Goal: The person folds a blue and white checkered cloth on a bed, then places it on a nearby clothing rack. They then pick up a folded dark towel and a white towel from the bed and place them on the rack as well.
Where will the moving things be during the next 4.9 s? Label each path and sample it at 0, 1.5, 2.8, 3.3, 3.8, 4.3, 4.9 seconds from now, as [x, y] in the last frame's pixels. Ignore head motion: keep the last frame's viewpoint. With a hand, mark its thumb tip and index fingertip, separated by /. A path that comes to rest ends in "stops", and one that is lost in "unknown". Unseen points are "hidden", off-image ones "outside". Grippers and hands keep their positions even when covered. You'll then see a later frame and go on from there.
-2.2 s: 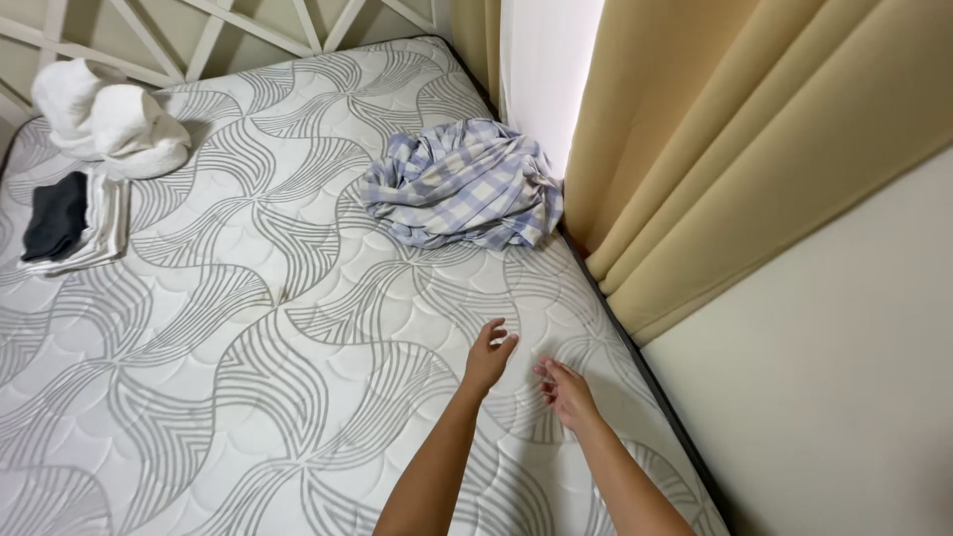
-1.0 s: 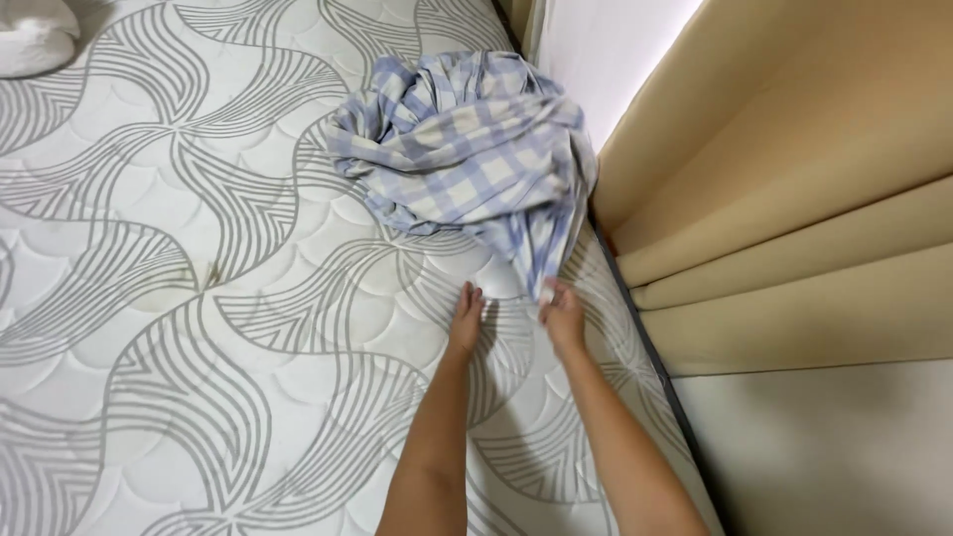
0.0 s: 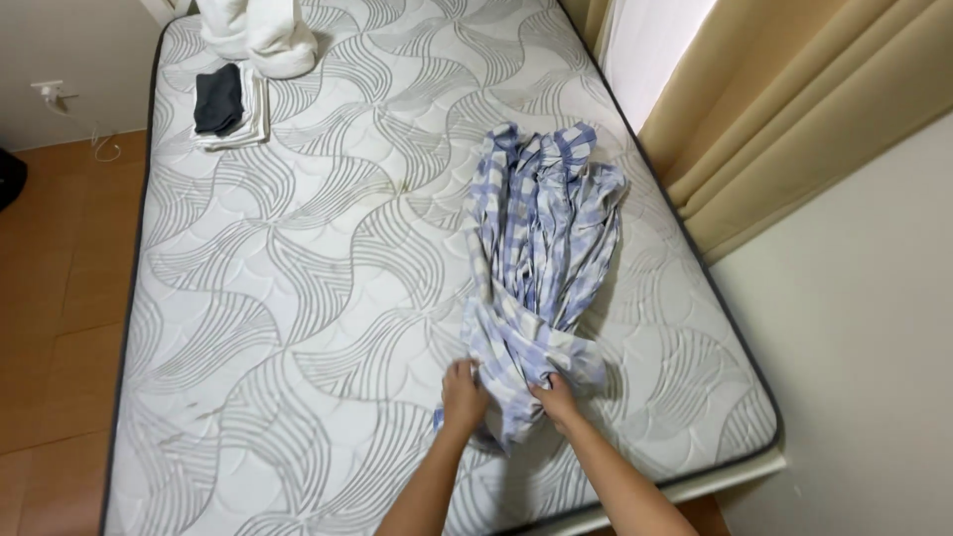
blue and white checkered cloth: [536, 268] outside outside outside outside outside outside
left hand: [479, 383]/[475, 363] outside [163, 503]/[176, 509] [72, 439]/[87, 437] [138, 415]/[166, 419] [58, 269]/[75, 254] [52, 350]/[110, 304]
right hand: [529, 384]/[535, 374] outside [183, 532]/[179, 513] [147, 517]/[157, 495] outside/[13, 471] [127, 453]/[146, 428] [123, 334]/[126, 347]

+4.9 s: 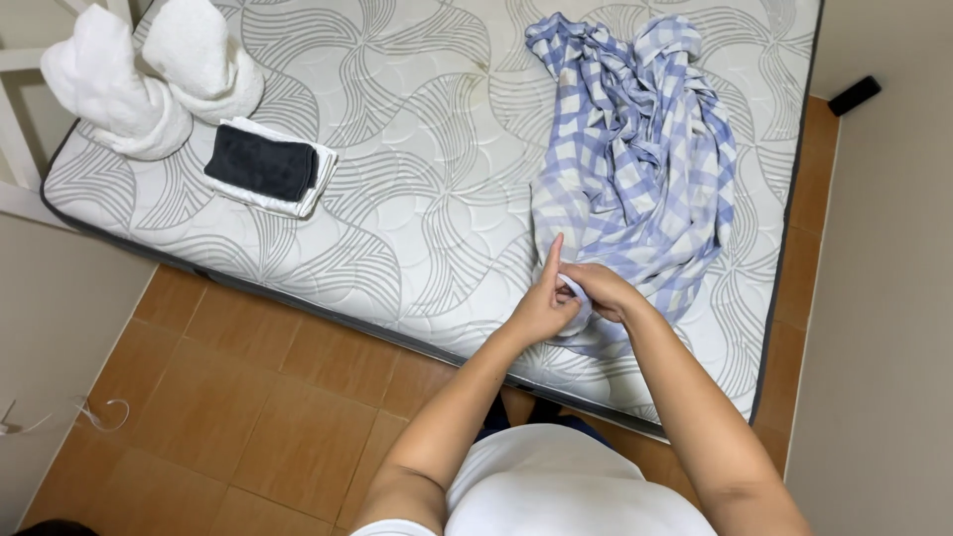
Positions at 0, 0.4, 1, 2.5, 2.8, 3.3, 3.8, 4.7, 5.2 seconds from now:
blue and white checkered cloth: [633, 179] [650, 163] [668, 124] [576, 132] [564, 114] [594, 120] [583, 136] [537, 176] [540, 182]
left hand: [573, 302]/[553, 235] [570, 248]/[575, 213] [642, 161]/[646, 139] [505, 167]/[511, 157] [492, 152]/[497, 135] [449, 74]/[449, 70] [450, 158]/[444, 133] [414, 126]/[428, 126] [404, 154]/[410, 150]
right hand: [558, 268]/[556, 287] [588, 227]/[577, 228] [672, 173]/[670, 162] [498, 185]/[518, 139] [497, 158]/[510, 172] [616, 138]/[634, 123] [468, 104]/[473, 114] [418, 209]/[419, 203] [416, 200]/[432, 202]

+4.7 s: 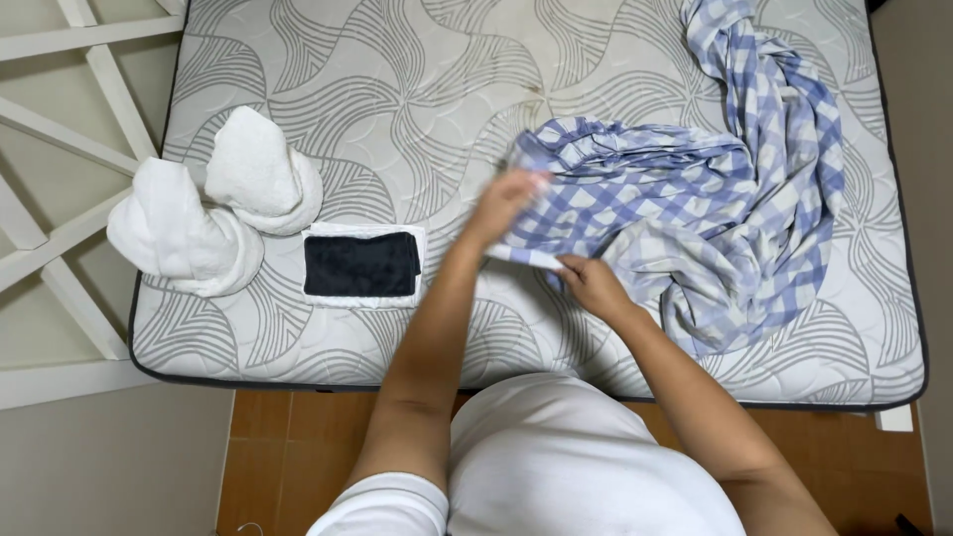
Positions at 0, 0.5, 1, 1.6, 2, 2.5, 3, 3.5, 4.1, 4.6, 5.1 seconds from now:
blue and white checkered cloth: [707, 194] [708, 197] [688, 184] [733, 190] [723, 184] [730, 201] [723, 204] [684, 198] [707, 191] [655, 201] [677, 219]
left hand: [538, 189]/[546, 180] [527, 220]/[528, 212] [352, 180]/[348, 156] [547, 190]/[547, 191] [451, 156]/[457, 163] [590, 212]/[577, 215] [540, 198]/[523, 223] [445, 145]/[438, 126] [589, 218]/[587, 207] [506, 191]/[520, 184] [574, 149]/[541, 101]
right hand: [558, 270]/[552, 262] [559, 263]/[571, 258] [616, 233]/[610, 214] [595, 224]/[601, 216] [622, 194]/[615, 191] [612, 210]/[607, 201] [626, 209]/[627, 199] [564, 288]/[557, 286] [614, 227]/[612, 207] [666, 182]/[662, 178] [629, 193]/[624, 174]

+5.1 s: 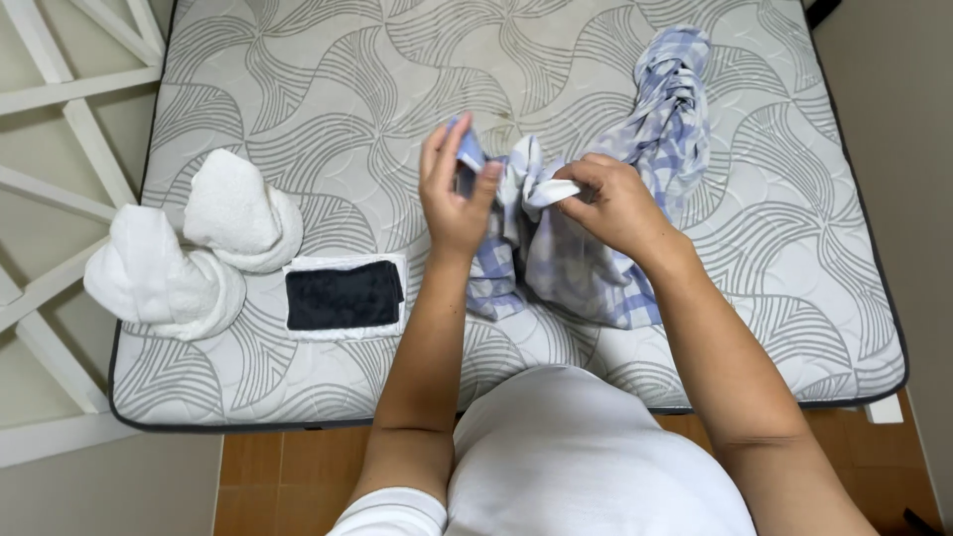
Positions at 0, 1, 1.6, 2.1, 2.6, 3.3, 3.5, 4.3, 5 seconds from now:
blue and white checkered cloth: [603, 223] [600, 179] [592, 194] [574, 189] [576, 198] [582, 208] [591, 210] [576, 233] [544, 240]
left hand: [499, 163]/[465, 120] [551, 205]/[551, 207] [478, 222]/[474, 252] [536, 257]/[536, 252] [523, 278]/[536, 269] [458, 253]/[459, 272] [471, 270]/[469, 272] [447, 267]/[445, 248] [468, 381]/[465, 360]
right hand: [561, 202]/[554, 184] [573, 215]/[569, 193] [605, 201]/[603, 193] [532, 247]/[522, 231] [590, 238]/[589, 236] [687, 202]/[690, 196] [719, 225]/[711, 225] [626, 259]/[623, 252] [560, 264]/[568, 271]

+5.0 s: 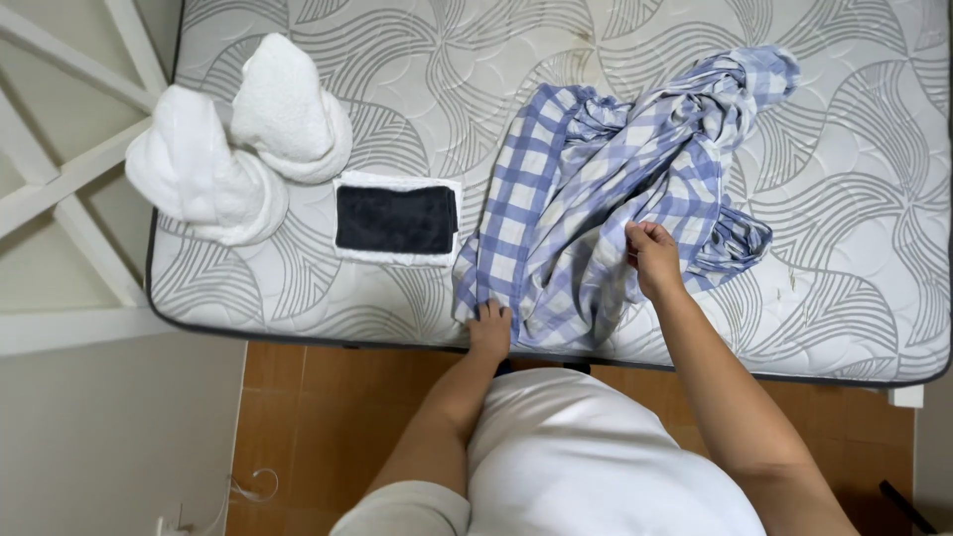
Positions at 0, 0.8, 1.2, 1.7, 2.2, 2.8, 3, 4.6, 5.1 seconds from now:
blue and white checkered cloth: [610, 194] [597, 179] [623, 177] [665, 202] [655, 204] [622, 209] [635, 219] [741, 144] [738, 172]
left hand: [504, 330]/[503, 309] [499, 268]/[495, 264] [562, 222]/[562, 218] [601, 244]/[596, 233] [563, 189]/[560, 185] [338, 26]/[345, 19] outside [593, 185]/[579, 156] [483, 132]/[465, 121]
right hand: [629, 222]/[636, 231] [581, 246]/[587, 254] [584, 274]/[583, 268] [616, 256]/[609, 255] [640, 249]/[633, 237] outside/[951, 63] [874, 86]/[904, 63] outside unknown

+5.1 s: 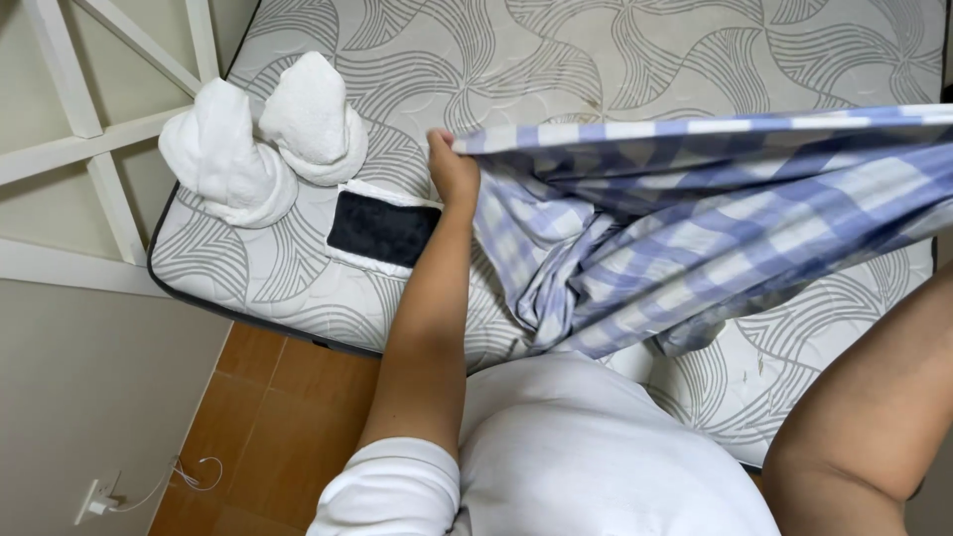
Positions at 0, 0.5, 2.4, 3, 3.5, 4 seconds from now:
blue and white checkered cloth: [670, 223] [680, 244] [606, 219] [577, 183] [563, 183] [539, 191]
left hand: [462, 149]/[447, 136] [518, 127]/[522, 114] [391, 57]/[384, 42] outside [338, 29]/[337, 14] [333, 4]/outside

